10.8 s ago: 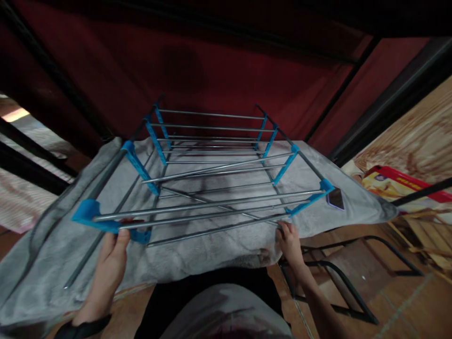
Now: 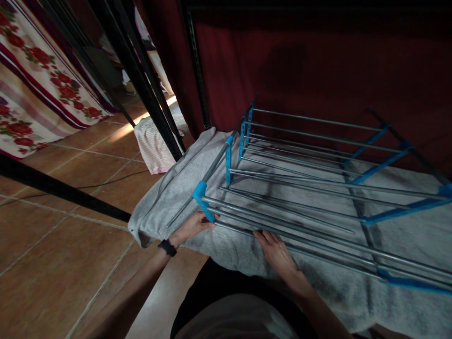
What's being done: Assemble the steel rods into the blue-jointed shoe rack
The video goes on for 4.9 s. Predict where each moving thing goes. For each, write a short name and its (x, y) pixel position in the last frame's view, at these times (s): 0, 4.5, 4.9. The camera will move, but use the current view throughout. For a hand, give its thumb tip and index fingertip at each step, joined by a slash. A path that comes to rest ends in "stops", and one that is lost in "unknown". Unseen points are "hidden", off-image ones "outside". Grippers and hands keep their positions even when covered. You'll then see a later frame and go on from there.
steel shoe rack with blue joints: (300, 188) (292, 180) (293, 178)
left hand: (215, 226)/(217, 222) (219, 195)/(220, 195) (225, 185)/(225, 176)
right hand: (268, 245)/(254, 234) (279, 204)/(272, 199) (278, 200)/(272, 198)

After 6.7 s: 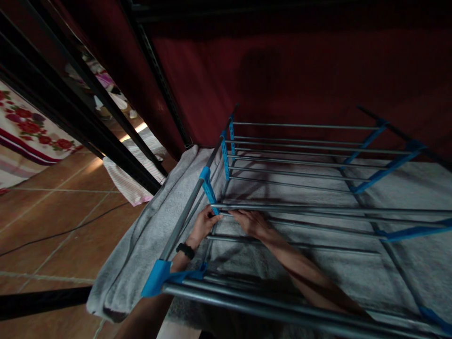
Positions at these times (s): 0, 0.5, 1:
steel shoe rack with blue joints: (291, 198) (289, 198) (285, 190)
thin steel rod: (297, 222) (295, 223) (281, 219)

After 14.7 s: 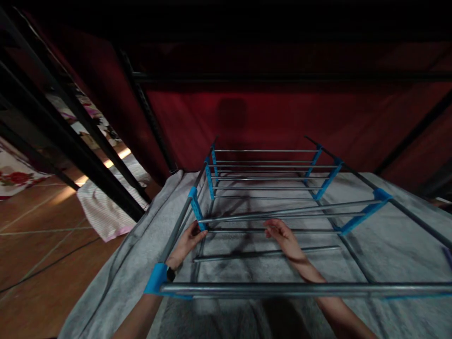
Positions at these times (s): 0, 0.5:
left hand: (208, 230)/(206, 224) (204, 215)/(203, 199)
right hand: (270, 227)/(267, 225) (261, 210)/(256, 207)

